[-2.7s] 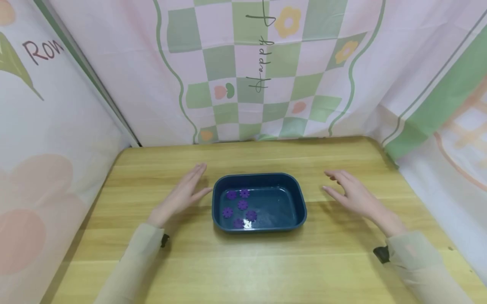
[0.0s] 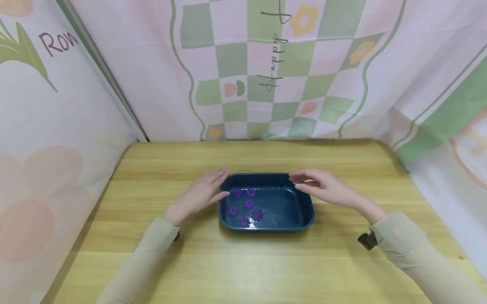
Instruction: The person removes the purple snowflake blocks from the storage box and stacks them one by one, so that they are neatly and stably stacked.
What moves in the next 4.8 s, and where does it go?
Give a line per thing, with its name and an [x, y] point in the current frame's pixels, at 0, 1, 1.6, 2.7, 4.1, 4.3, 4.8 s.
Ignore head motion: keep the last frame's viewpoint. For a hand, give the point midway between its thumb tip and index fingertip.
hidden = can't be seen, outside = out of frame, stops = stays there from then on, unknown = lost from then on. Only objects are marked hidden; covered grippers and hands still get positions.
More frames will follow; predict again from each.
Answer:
right hand: [304, 182] [289, 186] [280, 190] [270, 202] [267, 209] stops

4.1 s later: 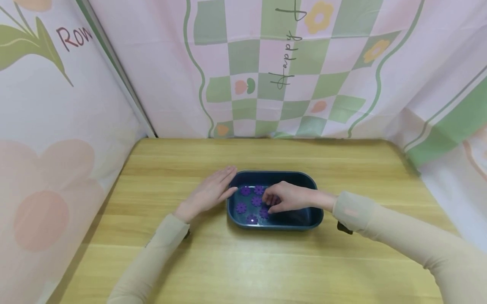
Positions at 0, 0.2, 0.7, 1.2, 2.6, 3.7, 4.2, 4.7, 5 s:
purple snowflake block: [265, 213] [265, 213] [265, 213] [265, 213] [264, 213] [267, 213] [268, 212] [273, 207] [279, 202]
right hand: [276, 208] [276, 209] [274, 211] [273, 213] [274, 213] [276, 214] [276, 213] [283, 208] [289, 203]

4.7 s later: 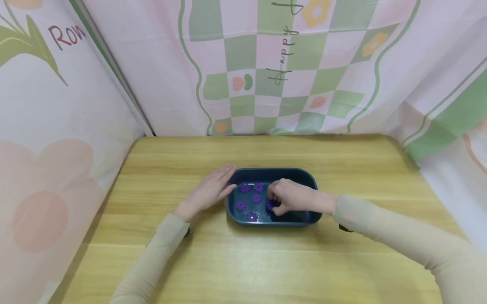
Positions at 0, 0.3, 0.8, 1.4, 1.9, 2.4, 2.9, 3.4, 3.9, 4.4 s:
purple snowflake block: [272, 204] [278, 199] [290, 189] [309, 184] [327, 182] [338, 187] [344, 190] [346, 193] stops
right hand: [282, 205] [288, 200] [302, 190] [322, 186] [339, 186] [350, 190] [355, 193] [358, 197] stops

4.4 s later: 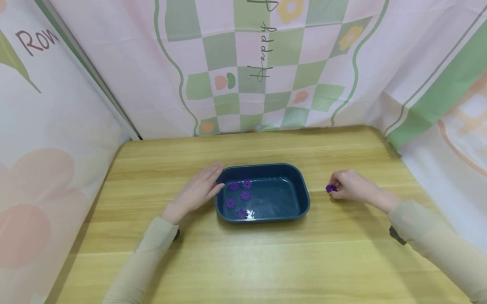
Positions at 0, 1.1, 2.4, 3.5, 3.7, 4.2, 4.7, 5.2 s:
right hand: [341, 191] [340, 190] [318, 174] [286, 180] [281, 179] [272, 181] [264, 185] [260, 190]

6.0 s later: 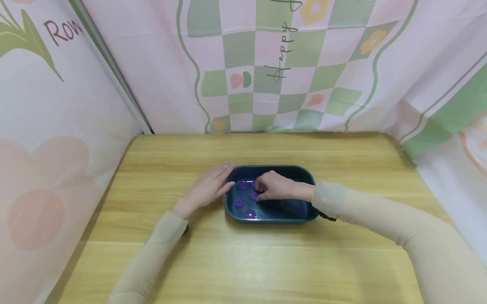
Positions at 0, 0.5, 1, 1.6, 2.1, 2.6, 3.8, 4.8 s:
right hand: [267, 196] [265, 197] [265, 198] [265, 198] [265, 198] [267, 198] [277, 197] [273, 196]

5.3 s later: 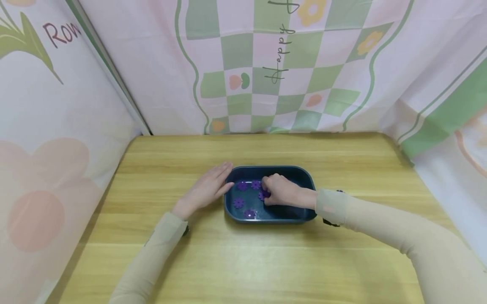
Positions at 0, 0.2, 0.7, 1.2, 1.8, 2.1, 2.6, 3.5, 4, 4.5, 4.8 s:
purple snowflake block: [263, 195] [264, 193] [273, 186] [283, 180] [298, 172] [308, 171] [322, 171] [339, 184] [342, 190] stops
right hand: [274, 196] [276, 194] [285, 187] [296, 182] [311, 174] [322, 174] [335, 175] [351, 188] [354, 193] stops

